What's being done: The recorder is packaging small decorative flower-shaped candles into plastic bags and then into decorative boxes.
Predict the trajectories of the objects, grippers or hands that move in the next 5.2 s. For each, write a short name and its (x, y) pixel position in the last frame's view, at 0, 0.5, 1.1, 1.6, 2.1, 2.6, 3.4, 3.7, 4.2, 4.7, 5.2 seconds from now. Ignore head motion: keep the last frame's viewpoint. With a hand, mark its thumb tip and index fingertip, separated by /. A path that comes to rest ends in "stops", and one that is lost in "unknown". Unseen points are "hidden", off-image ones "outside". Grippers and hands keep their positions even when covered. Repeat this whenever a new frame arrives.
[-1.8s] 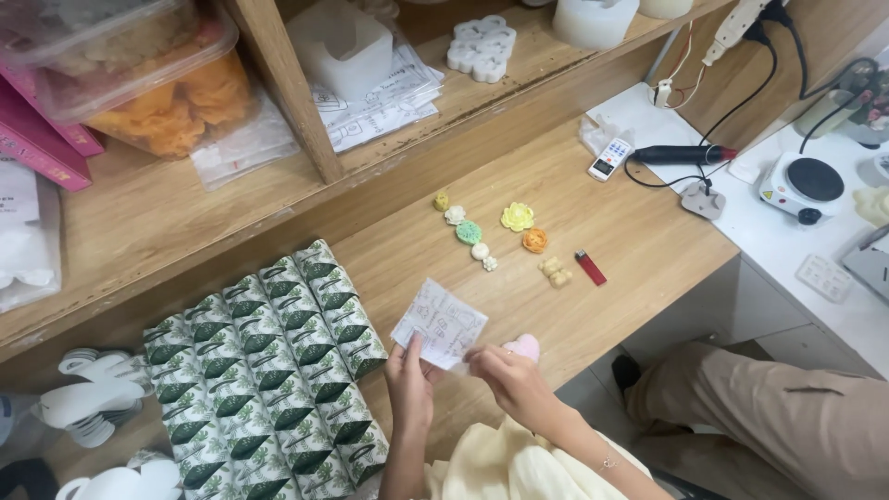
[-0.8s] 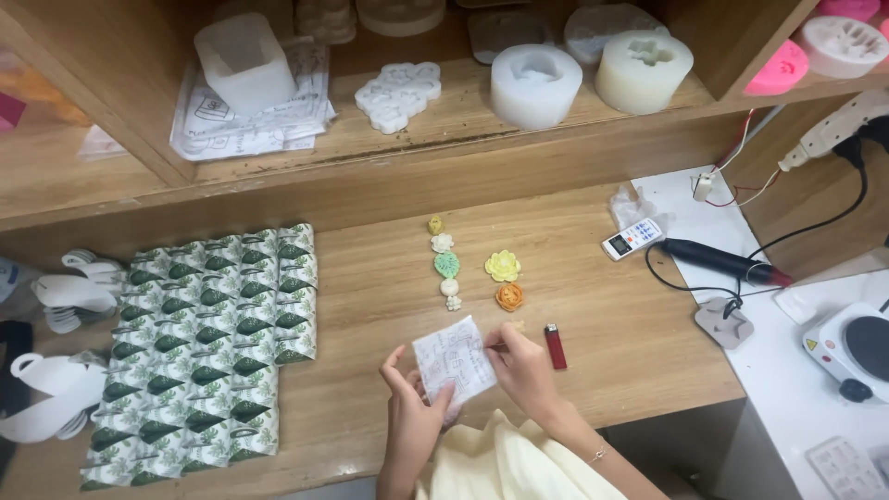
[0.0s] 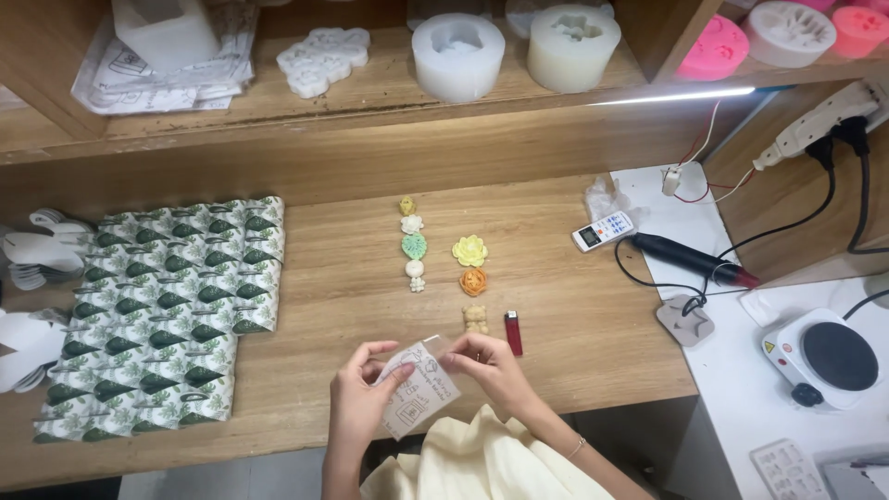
printed clear plastic bag: (417, 387) (417, 406) (417, 383) (351, 385) (298, 407) (294, 407) (292, 403) (318, 392) (361, 386) (363, 371) (327, 377)
small white flower candle: (417, 283) (417, 283) (417, 283) (417, 283) (436, 282) (393, 269) (319, 249) (352, 235) (423, 219) (416, 210) (356, 251)
left hand: (411, 367)/(397, 348) (428, 388)/(412, 362) (429, 399)/(421, 366) (358, 383)/(341, 377) (299, 407)/(284, 401) (294, 403)/(283, 392) (294, 400)/(285, 387) (322, 388)/(313, 374) (364, 383)/(354, 369) (358, 373)/(346, 363) (321, 381)/(309, 374)
right hand: (448, 359)/(444, 358) (432, 371)/(428, 377) (432, 345)/(429, 349) (458, 274)/(459, 271) (435, 290)/(452, 283) (404, 278)/(418, 253) (379, 260)/(362, 229) (412, 251)/(398, 213) (462, 244)/(458, 202) (450, 226)/(428, 199) (398, 234)/(369, 230)

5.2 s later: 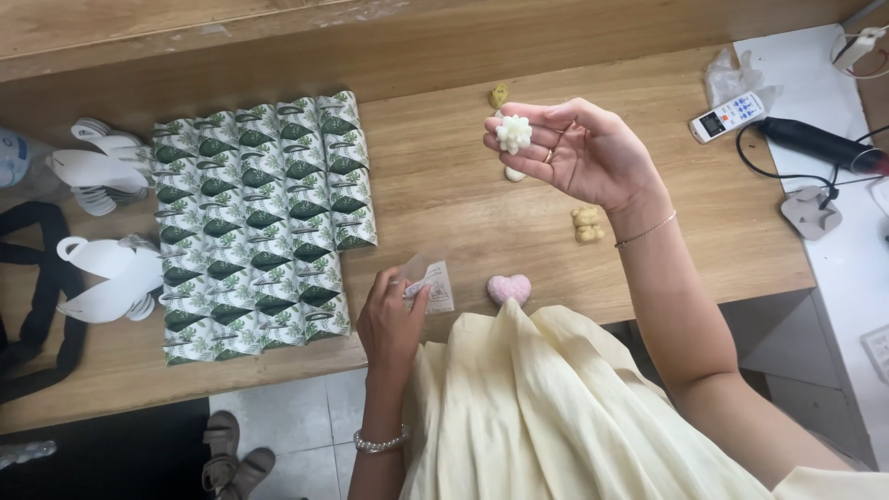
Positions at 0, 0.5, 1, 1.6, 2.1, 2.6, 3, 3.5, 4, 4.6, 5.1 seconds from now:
printed clear plastic bag: (431, 285) (407, 278) (408, 278) (480, 169) (522, 157) (544, 166) (528, 173) (533, 199) (535, 245) (599, 260) (642, 238)
small white flower candle: (514, 133) (481, 131) (520, 147) (533, 187) (558, 171) (568, 165) (555, 177) (538, 191) (519, 235) (553, 235) (586, 215)
left hand: (426, 289)/(409, 282) (398, 284)/(382, 279) (400, 280)/(385, 272) (467, 184)/(458, 166) (539, 203)/(540, 148) (559, 223)/(552, 156) (558, 233)/(538, 169) (520, 286)/(526, 264) (498, 219)/(514, 221) (578, 241)/(588, 239) (610, 221)/(616, 219)
right hand: (555, 111)/(505, 110) (524, 121)/(481, 107) (555, 143)/(514, 134) (567, 189)/(527, 167) (564, 183)/(550, 154) (563, 181)/(561, 160) (542, 195)/(552, 171) (543, 213)/(552, 187) (526, 255)/(540, 230) (560, 253)/(569, 220) (609, 234)/(608, 202)

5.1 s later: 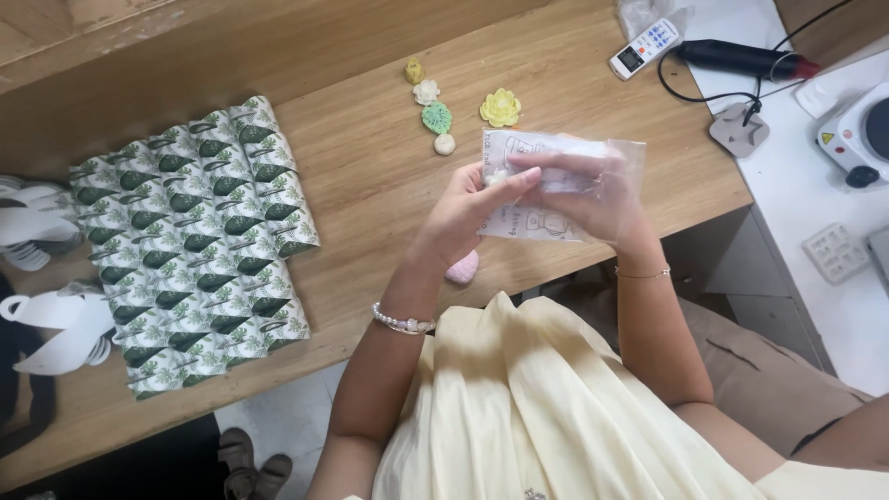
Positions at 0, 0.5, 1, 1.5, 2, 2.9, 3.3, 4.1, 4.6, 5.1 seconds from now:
printed clear plastic bag: (560, 187) (458, 147) (424, 151) (375, 183) (339, 204) (356, 178) (390, 168) (466, 157) (478, 147) (441, 167)
small white flower candle: (496, 176) (424, 184) (429, 196) (378, 213) (341, 243) (362, 218) (389, 195) (469, 156) (481, 142) (445, 161)
left hand: (525, 177)/(535, 173) (448, 168)/(446, 146) (415, 174)/(345, 117) (374, 191)/(320, 132) (320, 195)/(276, 145) (335, 201)/(300, 149) (389, 205)/(386, 166) (468, 176)/(451, 135) (479, 149)/(441, 124) (445, 170)/(378, 130)
right hand: (528, 190)/(521, 157) (504, 151)/(482, 145) (473, 134)/(483, 99) (386, 189)/(360, 141) (361, 182)/(365, 177) (361, 138)/(369, 137) (387, 115)/(394, 128) (454, 138)/(440, 131) (471, 135)/(457, 141) (443, 162)/(441, 189)

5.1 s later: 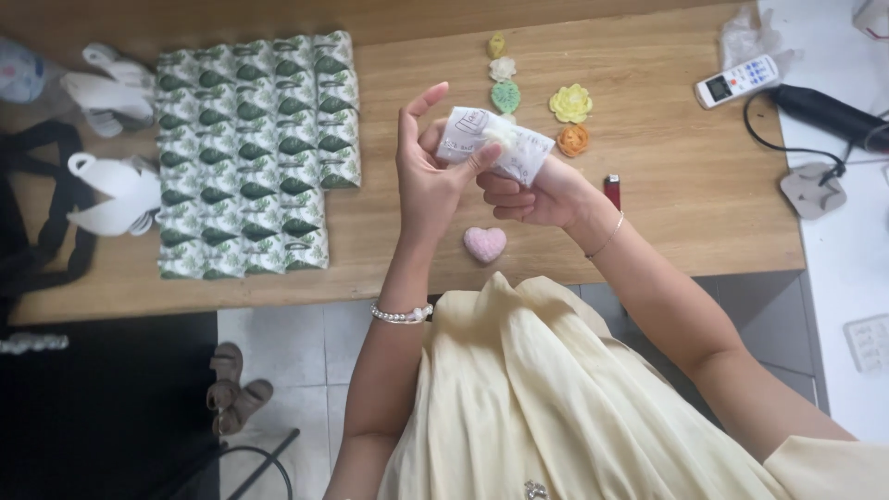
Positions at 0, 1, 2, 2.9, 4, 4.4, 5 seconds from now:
printed clear plastic bag: (495, 144) (337, 198) (154, 254) (118, 147) (179, 161) (186, 164) (166, 176)
small white flower candle: (500, 139) (328, 198) (150, 252) (112, 145) hidden hidden hidden
green leaf-patterned folding gift box: (118, 194) (118, 194) (118, 194) (135, 144) (157, 165) (190, 165) (205, 170)
left hand: (497, 147)/(445, 87) (299, 203)/(303, 180) (135, 275)/(140, 262) (70, 134)/(47, 115) (100, 136)/(84, 125) (148, 160)/(135, 130) (164, 165)/(152, 137)
right hand: (498, 141)/(487, 167) (353, 203)/(343, 202) (168, 260)/(171, 249) (118, 149)/(129, 126) (178, 169)/(177, 149) (183, 167)/(183, 149) (160, 168)/(167, 158)

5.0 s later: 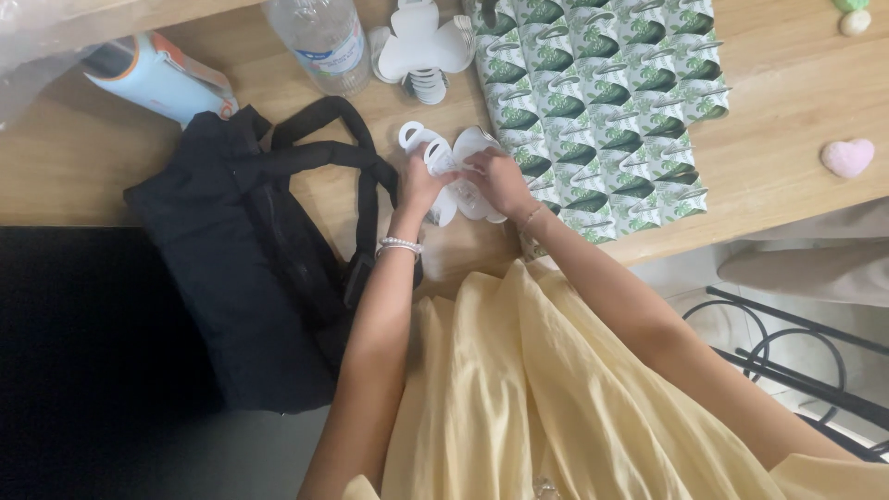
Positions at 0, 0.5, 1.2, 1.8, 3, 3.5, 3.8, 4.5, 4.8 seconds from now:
printed clear plastic bag: (467, 185) (472, 185) hidden hidden hidden (507, 165) (605, 190) hidden hidden
green leaf-patterned folding gift box: (464, 178) (468, 175) (470, 169) (464, 175) (443, 167) (520, 175) (595, 201) (784, 199) (775, 171)
left hand: (458, 174)/(434, 145) (461, 168)/(439, 141) (460, 166)/(441, 138) (450, 167)/(455, 149) (375, 145)/(397, 132) (527, 215)/(494, 124) (615, 236)/(599, 171) (808, 214)/(810, 152) (790, 188)/(795, 138)
right hand: (467, 176)/(470, 163) (506, 211)/(497, 195) (483, 183)/(481, 178) (463, 169)/(455, 170) (483, 153)/(467, 143) (572, 151)/(572, 139) (680, 182)/(681, 172) (863, 199)/(863, 182) (824, 166)/(824, 154)

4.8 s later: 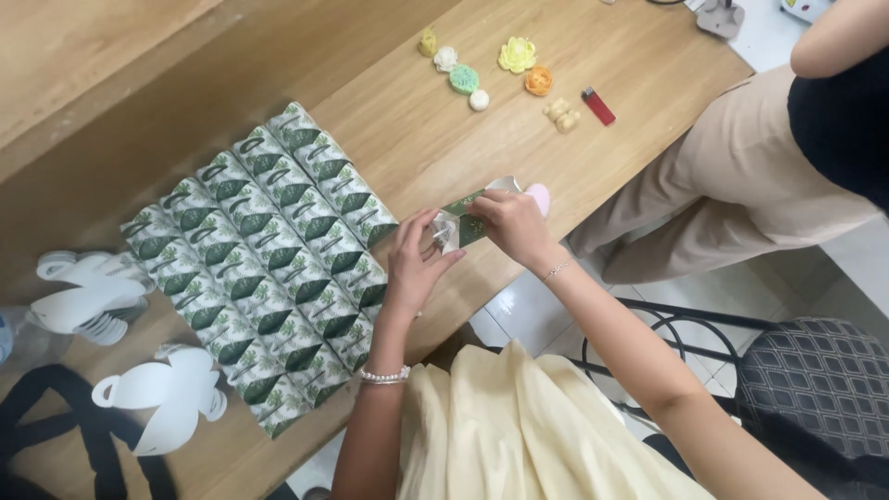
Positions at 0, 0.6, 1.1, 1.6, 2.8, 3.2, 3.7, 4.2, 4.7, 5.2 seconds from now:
green leaf-patterned folding gift box: (465, 224) (463, 165) (472, 162) (477, 159) (479, 161) (486, 151) (497, 12) outside outside (503, 39)
left hand: (460, 251)/(438, 209) (467, 181)/(445, 155) (480, 168)/(457, 148) (480, 164)/(466, 148) (486, 161)/(472, 149) (494, 147)/(451, 136) (479, 16)/outside outside outside (548, 63)/outside
right hand: (481, 216)/(471, 209) (476, 168)/(469, 162) (482, 155)/(467, 139) (485, 155)/(469, 140) (526, 140)/(518, 110) (513, 138)/(504, 133) outside outside outside (520, 42)/(520, 19)

